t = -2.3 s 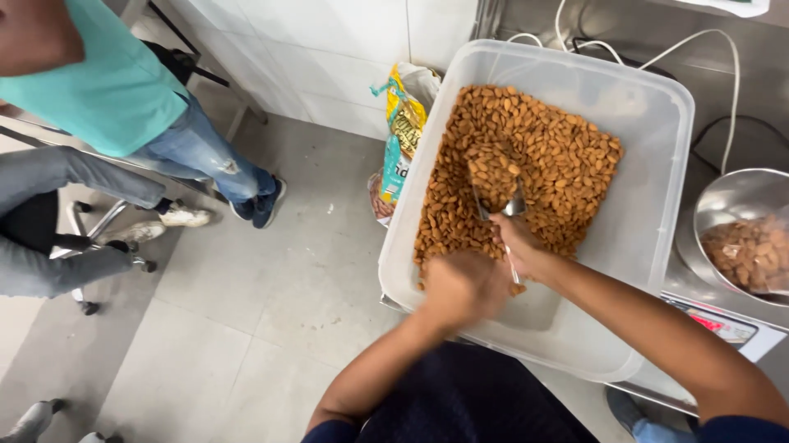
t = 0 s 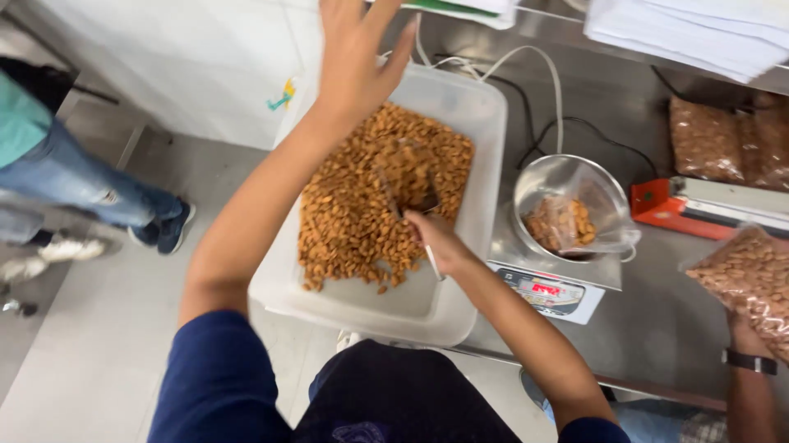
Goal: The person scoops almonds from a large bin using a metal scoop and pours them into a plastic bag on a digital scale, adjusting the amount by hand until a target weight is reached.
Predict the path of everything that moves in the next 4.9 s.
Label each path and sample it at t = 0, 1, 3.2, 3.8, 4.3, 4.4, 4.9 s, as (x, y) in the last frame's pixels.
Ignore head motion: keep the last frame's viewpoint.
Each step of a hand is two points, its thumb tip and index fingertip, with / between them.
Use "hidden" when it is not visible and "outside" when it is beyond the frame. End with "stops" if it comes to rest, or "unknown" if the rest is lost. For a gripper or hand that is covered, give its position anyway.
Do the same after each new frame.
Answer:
metal scoop: (407, 178) (418, 172) (735, 257) (706, 193) (700, 235) (707, 243) (590, 253)
clear plastic bag of almonds: (573, 221) (573, 221) (573, 221) (569, 215) (579, 223) (579, 224) (557, 229)
right hand: (406, 216)/(406, 229) (410, 222)/(426, 223) (734, 338)/(749, 350) (635, 220)/(679, 215) (629, 235)/(693, 224) (630, 252)/(681, 251) (612, 317)/(565, 322)

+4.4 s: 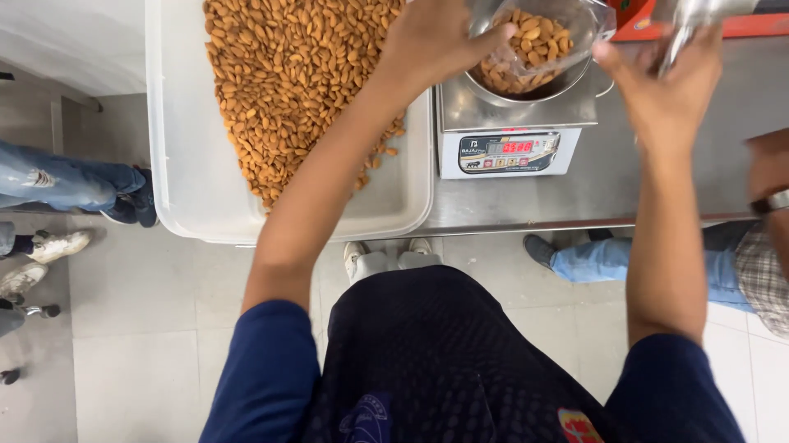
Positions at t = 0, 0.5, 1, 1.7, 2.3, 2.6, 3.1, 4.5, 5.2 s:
metal scoop: (697, 12) (549, 73) (380, 96) (320, 63) (310, 61) (316, 71) (403, 71) (632, 80) hidden
left hand: (508, 40)/(455, 43) (277, 173)/(260, 188) (295, 194)/(282, 211) (304, 197)/(283, 215) (309, 196)/(293, 204) (224, 184)/(173, 167) (180, 206)/(133, 183) (182, 199)/(123, 175) (186, 191)/(131, 168)
right hand: (603, 61)/(666, 37) (586, 141)/(537, 166) (386, 110)/(395, 134) (328, 76)/(338, 104) (332, 99)/(337, 114) (347, 109)/(360, 127) (428, 142)/(427, 115) (647, 141)/(686, 161) unknown

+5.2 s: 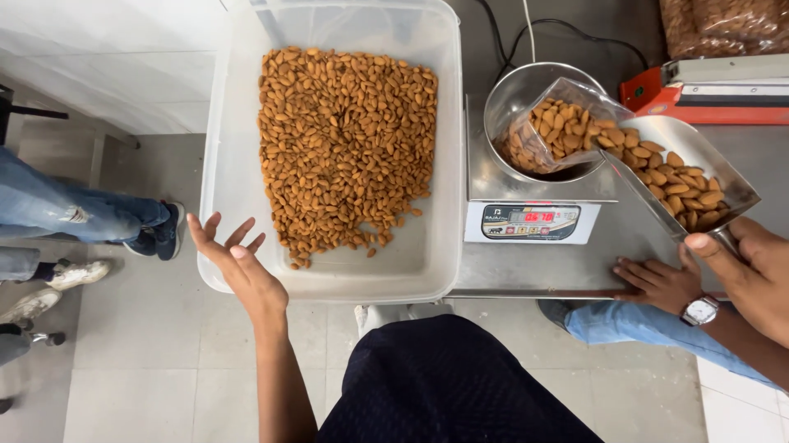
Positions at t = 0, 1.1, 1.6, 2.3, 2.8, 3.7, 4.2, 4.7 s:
metal scoop: hidden (682, 167) (672, 169) (700, 145) (480, 133) (344, 120) (354, 91) (400, 109)
left hand: (236, 244)/(187, 216) (167, 231)/(215, 168) (170, 230)/(216, 169) (174, 232)/(218, 174) (255, 227)/(246, 225) (307, 239)/(298, 242) (311, 233)/(300, 242) (313, 228)/(303, 236)

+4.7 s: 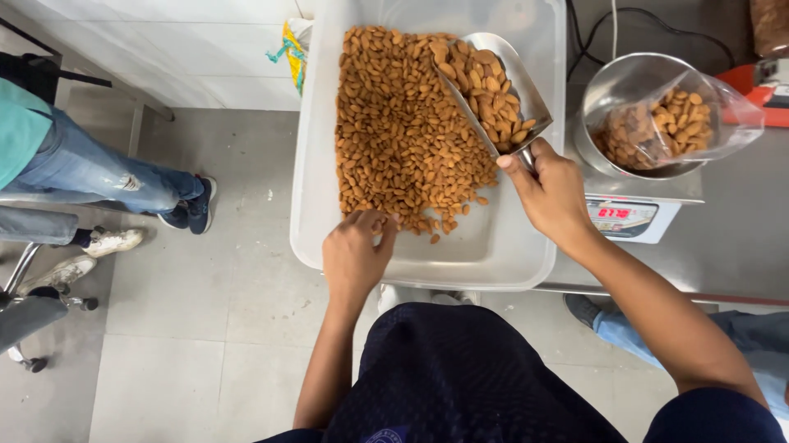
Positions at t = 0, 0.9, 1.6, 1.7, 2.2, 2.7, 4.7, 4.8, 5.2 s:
metal scoop: (493, 96) (545, 149) (782, 150) (778, 152) (779, 145) outside hidden outside (771, 122)
left hand: (394, 216)/(381, 225) (395, 218)/(379, 222) (335, 228)/(290, 177) (356, 239)/(338, 173) (376, 238)/(380, 167) (391, 233)/(388, 164) (396, 227)/(415, 158) (396, 231)/(451, 159) (375, 244)/(472, 185)
right hand: (497, 156)/(521, 162) (563, 218)/(585, 204) (776, 224)/outside (779, 221)/outside (787, 206)/outside outside unknown

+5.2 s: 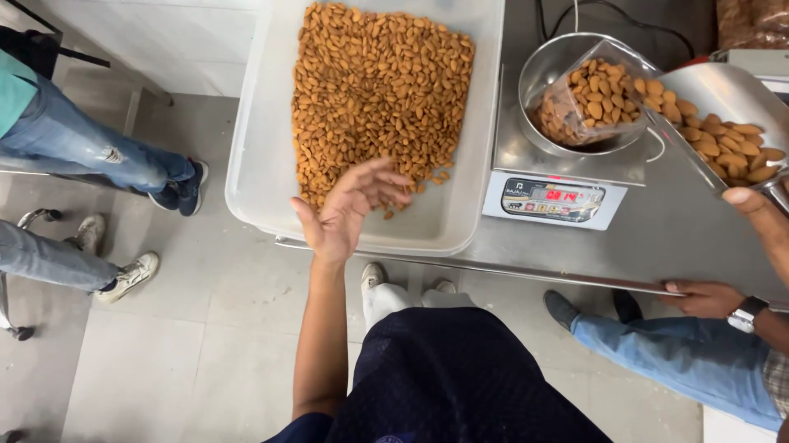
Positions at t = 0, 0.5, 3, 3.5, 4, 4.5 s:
metal scoop: (718, 127) (728, 136) (762, 154) (723, 121) (760, 142) (628, 104)
left hand: (283, 203)/(390, 162) (252, 195)/(311, 132) (287, 184)/(324, 156) (288, 186)/(324, 158) (298, 187)/(333, 159) (321, 185)/(361, 167)
right hand: (726, 204)/(701, 211) (734, 208)/(702, 222) outside (702, 292)/(685, 306) (701, 289)/(677, 308) (661, 179)/(695, 181)

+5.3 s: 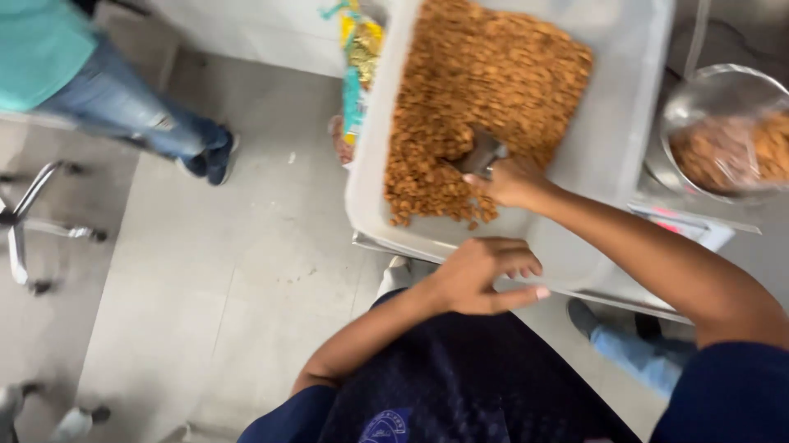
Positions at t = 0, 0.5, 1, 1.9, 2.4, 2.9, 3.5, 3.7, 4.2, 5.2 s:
metal scoop: (471, 148) (473, 152) (473, 152) (473, 152) (473, 152) (473, 152) (473, 162) (472, 159) (478, 167) (488, 89)
clear plastic bag of almonds: (737, 150) (768, 125) (723, 121) (725, 135) (725, 141) (710, 155) stops
left hand: (540, 295)/(532, 278) (740, 128)/(677, 137) (720, 97)/(685, 104) unknown
right hand: (464, 180)/(501, 189) outside outside outside outside outside (500, 198)/(511, 189) (486, 172)/(497, 200) (498, 177)/(519, 205) (497, 133)/(489, 153)

